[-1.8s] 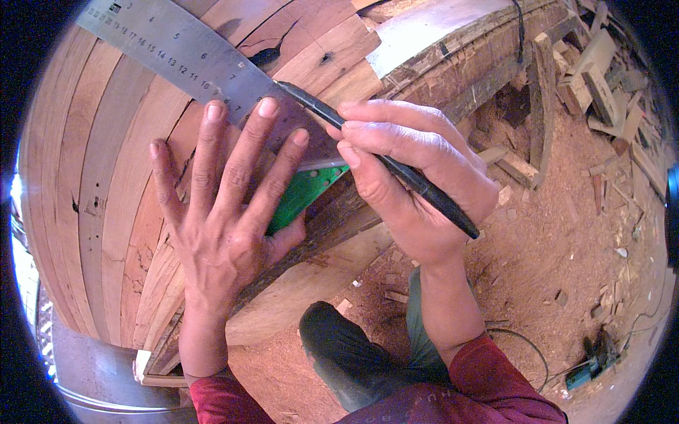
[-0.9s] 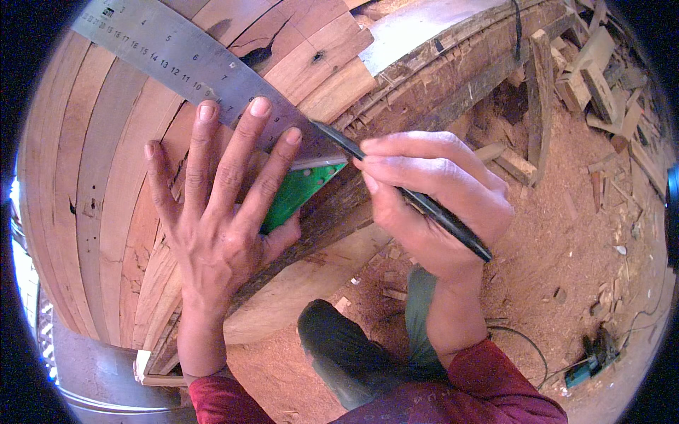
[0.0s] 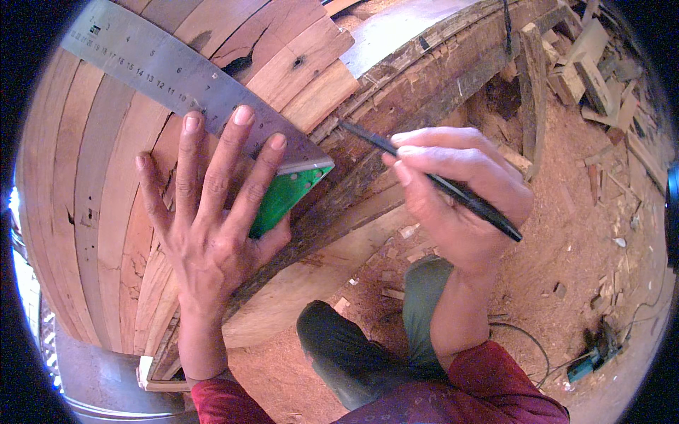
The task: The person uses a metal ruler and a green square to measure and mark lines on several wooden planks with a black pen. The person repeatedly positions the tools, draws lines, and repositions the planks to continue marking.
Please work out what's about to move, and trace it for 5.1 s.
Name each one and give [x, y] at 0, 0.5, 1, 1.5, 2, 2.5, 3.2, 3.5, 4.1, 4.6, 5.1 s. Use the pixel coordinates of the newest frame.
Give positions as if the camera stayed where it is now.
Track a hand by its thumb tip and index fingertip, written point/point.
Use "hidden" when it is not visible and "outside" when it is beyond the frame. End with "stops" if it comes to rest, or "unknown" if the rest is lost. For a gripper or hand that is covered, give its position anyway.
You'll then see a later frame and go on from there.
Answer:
metal try square with green handle: [210, 99] [239, 64] [240, 63] [240, 63] [241, 61] [241, 61] [233, 62] [230, 63] [233, 58] [245, 85] [494, 193]
black pen: [433, 178] [457, 146] [446, 144] [442, 146] [410, 112] [435, 148] [439, 158] [429, 143] [435, 149] [545, 163] [572, 160]
left hand: [274, 207]/[274, 140] [288, 190]/[303, 112] unknown
right hand: [407, 161]/[409, 151] [437, 137]/[447, 124] [421, 138]/[433, 123] [423, 138]/[430, 124] [375, 107]/[388, 83] [403, 127]/[411, 115] [402, 140]/[410, 127] [393, 128]/[403, 114] [398, 135]/[408, 118] [544, 137]/[518, 141] [589, 131]/[559, 123]

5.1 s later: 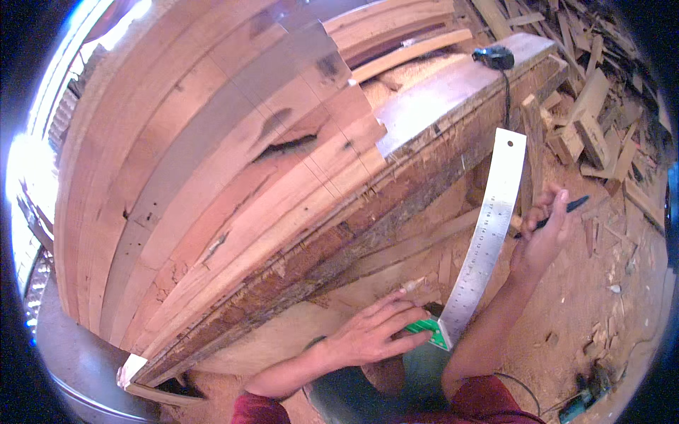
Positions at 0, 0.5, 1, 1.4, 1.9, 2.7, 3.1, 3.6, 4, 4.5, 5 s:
metal try square with green handle: [483, 249] [463, 210] [468, 139] [454, 152] [464, 186] hidden hidden hidden hidden hidden hidden
black pen: [552, 218] [485, 231] [470, 205] [449, 200] [461, 249] hidden hidden hidden hidden hidden hidden
left hand: [403, 342]/[428, 331] [420, 305]/[429, 285] [398, 334]/[401, 310] [414, 333]/[420, 317] [444, 347]/[444, 340] unknown
right hand: [567, 192]/[543, 187] [470, 219]/[455, 195] [452, 203]/[479, 160] [437, 207]/[469, 158] [446, 238]/[487, 199] unknown

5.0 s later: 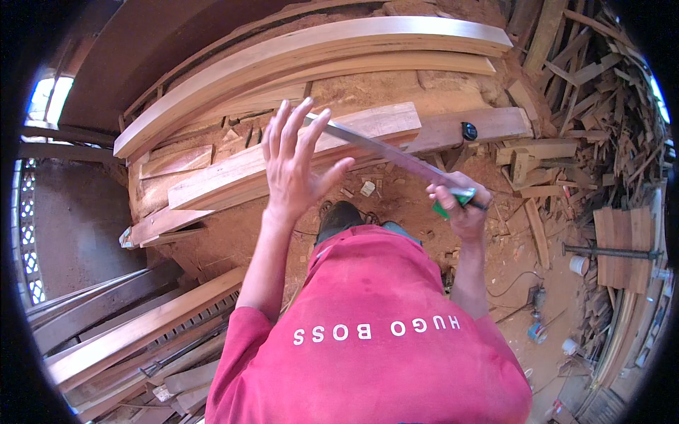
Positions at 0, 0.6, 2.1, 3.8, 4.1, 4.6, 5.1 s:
metal try square with green handle: [401, 158] [311, 149] [222, 149] [240, 149] [321, 130] [494, 222] [483, 212]
black pen: [470, 201] [377, 175] [279, 126] [294, 130] [390, 160] [482, 274] [472, 255]
curved light wooden plank: [292, 157] [292, 157] [292, 157] [292, 157] [292, 157] [294, 153] [282, 138]
left hand: [346, 155]/[323, 116] [266, 145]/[250, 112] [209, 170]/[200, 148] [215, 170]/[210, 154] [258, 172]/[246, 137] [267, 173]/[275, 137] [269, 156]/[271, 122]
right hand: [440, 189]/[442, 180] [325, 166]/[327, 161] [262, 123]/[255, 137] [288, 129]/[273, 145] [364, 159]/[351, 159] [485, 242]/[484, 238] [463, 228]/[472, 223]

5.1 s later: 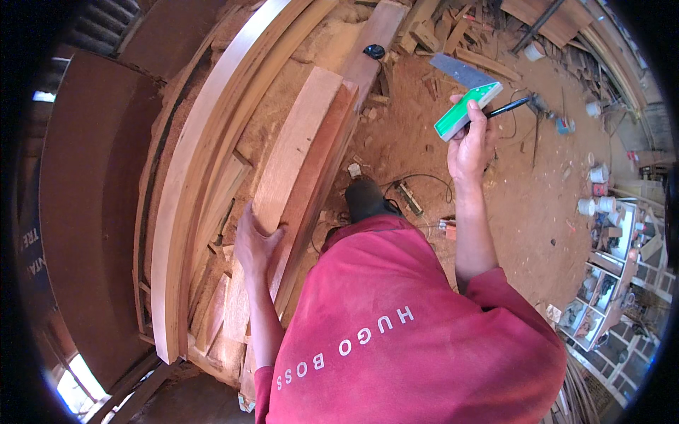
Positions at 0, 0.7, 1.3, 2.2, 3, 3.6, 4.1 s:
metal try square with green handle: [469, 78] [378, 71] [313, 125] [316, 117] stops
black pen: [496, 112] [401, 82] [364, 112] [371, 62] [340, 91] [336, 92] [343, 94]
curved light wooden plank: [267, 207] [288, 189] [301, 164] stops
left hand: [280, 226]/[251, 202] [311, 197]/[273, 163] [269, 146]/[271, 131] [307, 127]/[285, 120] [308, 127]/[287, 117] stops
right hand: [471, 102]/[470, 94] [354, 101]/[377, 83] [353, 122]/[359, 113] [363, 67]/[355, 73] [329, 103]/[327, 95] [325, 104]/[322, 96] [334, 104]/[330, 96]

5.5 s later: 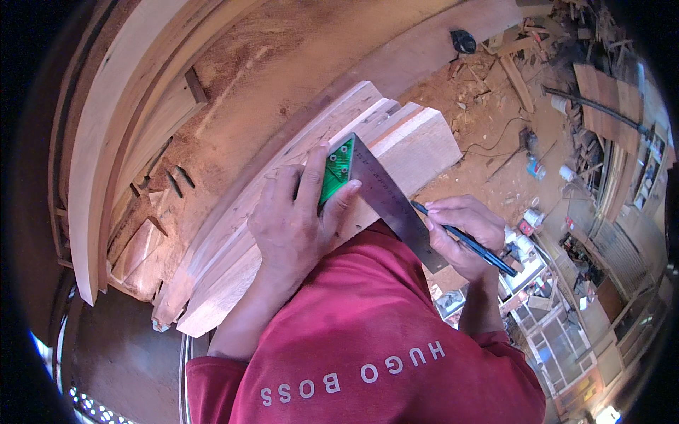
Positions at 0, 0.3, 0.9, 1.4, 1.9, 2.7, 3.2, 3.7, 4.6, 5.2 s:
metal try square with green handle: [380, 189] [380, 189] [350, 187] [176, 294] [204, 334] [197, 326] [204, 319] stops
black pen: [465, 238] [460, 213] [547, 177] [273, 306] [180, 292] [173, 292] [173, 286] [172, 287] [173, 288] [143, 330]
left hand: [354, 188]/[324, 145] [354, 187]/[324, 143] [321, 201]/[282, 177] [249, 310]/[210, 314] [221, 313]/[194, 325] [194, 303]/[178, 302] [187, 303]/[181, 299] stops
right hand: [430, 222]/[434, 212] [418, 208]/[422, 197] [548, 173]/[532, 135] [264, 304]/[230, 291] [198, 316]/[190, 299] [186, 306]/[184, 301] [189, 300]/[187, 295] [187, 301]/[186, 295] [187, 302]/[187, 297] [155, 340]/[157, 331]

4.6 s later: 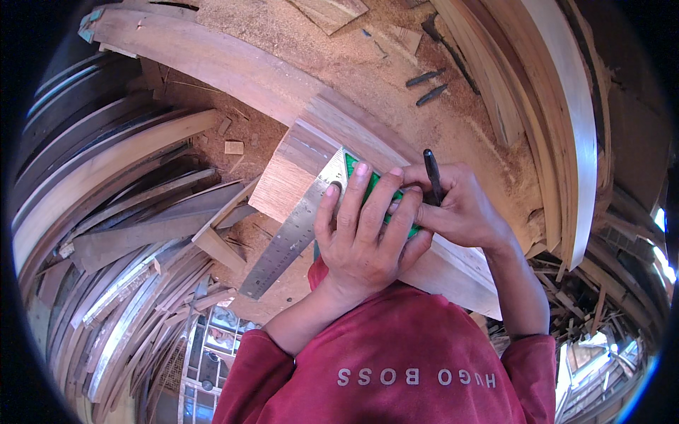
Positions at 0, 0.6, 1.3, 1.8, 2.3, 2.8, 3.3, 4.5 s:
metal try square with green handle: [309, 208] [306, 216] [298, 226] [298, 227] [296, 228] [298, 222] [578, 290] [488, 351]
black pen: [434, 180] [432, 120] [283, 171] [265, 201] [256, 207] [381, 148] [566, 323] [445, 369]
curved light wooden plank: [377, 242] [377, 242] [377, 242] [377, 242] [377, 242] [377, 242] [440, 263] [492, 280]
left hand: [426, 224]/[409, 193] [430, 225]/[407, 194] [426, 226]/[411, 188] [432, 235]/[418, 194] [405, 215]/[403, 189] [423, 235]/[410, 213] [438, 305]/[479, 291] [491, 336]/[459, 298]
right hand: [408, 210]/[397, 194] [369, 166]/[363, 147] [273, 210]/[285, 187] [265, 229]/[277, 204] [261, 226]/[275, 205] [379, 171]/[385, 172] [559, 323]/[556, 306] [454, 368]/[450, 364]

